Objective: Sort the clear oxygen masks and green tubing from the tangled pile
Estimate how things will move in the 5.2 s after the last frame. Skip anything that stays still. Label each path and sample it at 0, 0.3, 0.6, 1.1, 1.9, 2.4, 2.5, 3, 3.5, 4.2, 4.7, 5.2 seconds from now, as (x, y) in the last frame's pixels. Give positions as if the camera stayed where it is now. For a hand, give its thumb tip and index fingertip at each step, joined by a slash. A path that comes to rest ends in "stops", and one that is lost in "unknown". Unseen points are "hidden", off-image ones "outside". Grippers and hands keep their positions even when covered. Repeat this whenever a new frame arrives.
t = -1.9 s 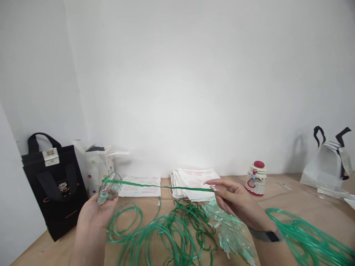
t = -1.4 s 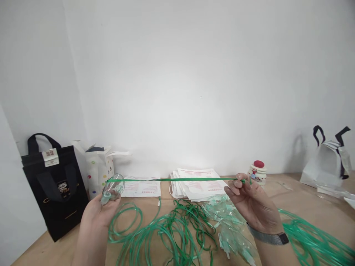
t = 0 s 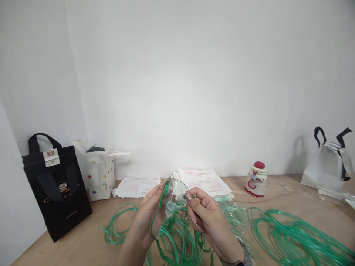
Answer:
clear oxygen mask: (175, 197) (177, 217) (172, 210) (165, 219) (175, 235) (172, 249) (172, 241) (165, 220) (167, 222) (170, 226) (169, 226) (167, 228)
green elastic strap: (155, 229) hidden hidden hidden (186, 213) (187, 226) (187, 215) (179, 223) (179, 227) (182, 237) stops
left hand: (166, 183)/(169, 182) (175, 210)/(177, 211) (173, 202)/(172, 210) (175, 198)/(170, 201) (180, 202)/(178, 215) (186, 208)/(183, 222) (181, 200)/(178, 216) (165, 188)/(161, 202) (167, 189)/(166, 188) (171, 196)/(172, 191) (169, 198)/(169, 191) (167, 197)/(168, 192)
right hand: (187, 192)/(186, 199) (183, 200)/(182, 207) (185, 197)/(185, 189) (191, 190)/(184, 198) (186, 197)/(184, 216) (188, 208)/(191, 217) (191, 201)/(194, 210) (179, 209)/(182, 223) (179, 214)/(185, 231) (177, 215)/(186, 231) (177, 217)/(186, 234) (176, 218)/(185, 232)

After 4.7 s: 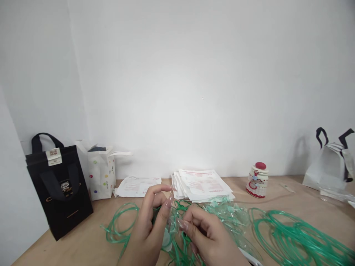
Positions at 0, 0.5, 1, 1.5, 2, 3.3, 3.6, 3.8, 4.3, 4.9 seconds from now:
clear oxygen mask: (170, 225) (168, 227) (169, 227) (172, 229) (178, 222) (161, 188) (153, 186) (155, 187) (146, 193) (154, 200)
green elastic strap: (184, 236) (183, 238) (178, 239) (182, 238) (185, 233) (163, 214) (157, 212) (158, 211) (150, 218) (145, 208)
left hand: (171, 198)/(170, 191) (168, 196)/(169, 192) (169, 197)/(171, 192) (171, 198)/(173, 194) (179, 201)/(182, 192) (156, 180)/(157, 185) (147, 182)/(148, 179) (147, 182)/(150, 177) (137, 186)/(140, 174) (145, 193)/(149, 182)
right hand: (178, 217)/(187, 234) (178, 218)/(186, 232) (178, 215)/(186, 233) (181, 211)/(182, 222) (183, 211)/(184, 213) (184, 213)/(182, 214) (183, 221)/(185, 220) (179, 227)/(178, 224) (198, 208)/(197, 204) (194, 211)/(195, 205)

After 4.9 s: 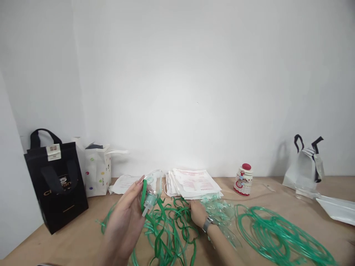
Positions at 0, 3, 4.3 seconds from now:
clear oxygen mask: (151, 190) (173, 211) (162, 212)
green elastic strap: (144, 196) hidden (148, 222)
metal nose clip: hidden (186, 205) (165, 202)
right hand: (186, 205)/(187, 200) (186, 203)/(195, 211) (177, 201)/(174, 207)

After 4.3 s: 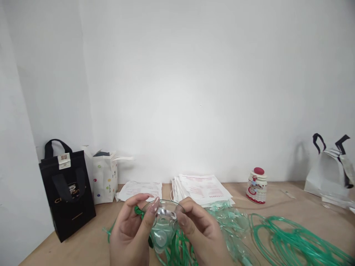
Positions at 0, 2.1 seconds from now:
clear oxygen mask: (163, 225) (171, 233)
green elastic strap: (149, 236) (158, 249)
metal nose clip: (166, 214) (172, 218)
left hand: (156, 202)/(146, 195) (168, 213)/(168, 216)
right hand: (177, 213)/(175, 219) (179, 209)/(181, 224)

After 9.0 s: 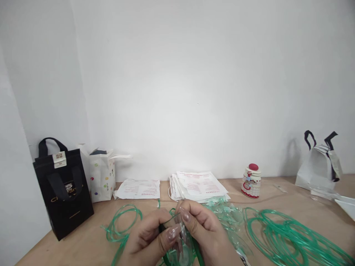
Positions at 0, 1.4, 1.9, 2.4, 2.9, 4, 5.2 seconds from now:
clear oxygen mask: (180, 238) (176, 232) (175, 233) (182, 211) (161, 193) (137, 185) (102, 186)
green elastic strap: (197, 251) (165, 253) (164, 250) (177, 227) (159, 222) (138, 227) (94, 245)
metal nose clip: (177, 230) (173, 219) (172, 217) (183, 198) (164, 186) (142, 175) (110, 168)
left hand: (178, 226)/(178, 240) (158, 205)/(170, 214) (159, 208)/(170, 220) (187, 237)/(173, 210) (157, 204)/(154, 198) (128, 189)/(123, 182) (86, 195)/(86, 181)
right hand: (181, 209)/(180, 227) (180, 199)/(176, 206) (177, 198)/(176, 212) (186, 186)/(183, 195) (188, 189)/(164, 192) (193, 188)/(189, 188) (159, 204)/(157, 214)

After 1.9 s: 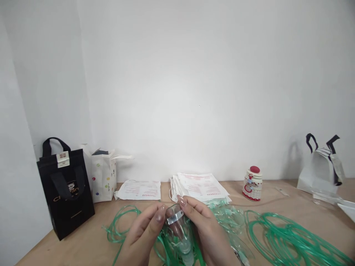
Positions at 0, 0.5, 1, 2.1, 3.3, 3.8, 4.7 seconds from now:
clear oxygen mask: (179, 233) (185, 211) (164, 194) (140, 185) (106, 185) (159, 215) hidden
green elastic strap: (168, 250) (180, 228) (163, 222) (142, 227) (99, 244) (152, 255) hidden
metal nose clip: (175, 217) (186, 199) (168, 186) (145, 175) (114, 168) (167, 205) hidden
green oxygen tubing: hidden hidden (147, 245) (147, 245) (147, 245) (178, 173) (169, 219)
left hand: (164, 208)/(173, 220) (190, 237)/(176, 210) (161, 204)/(157, 198) (132, 189)/(127, 182) (91, 194)/(91, 180) (144, 203)/(148, 198) outside
right hand: (180, 199)/(179, 212) (189, 187)/(185, 196) (191, 189)/(167, 193) (195, 189)/(191, 190) (161, 205)/(159, 215) (191, 187)/(188, 194) (169, 225)/(159, 211)

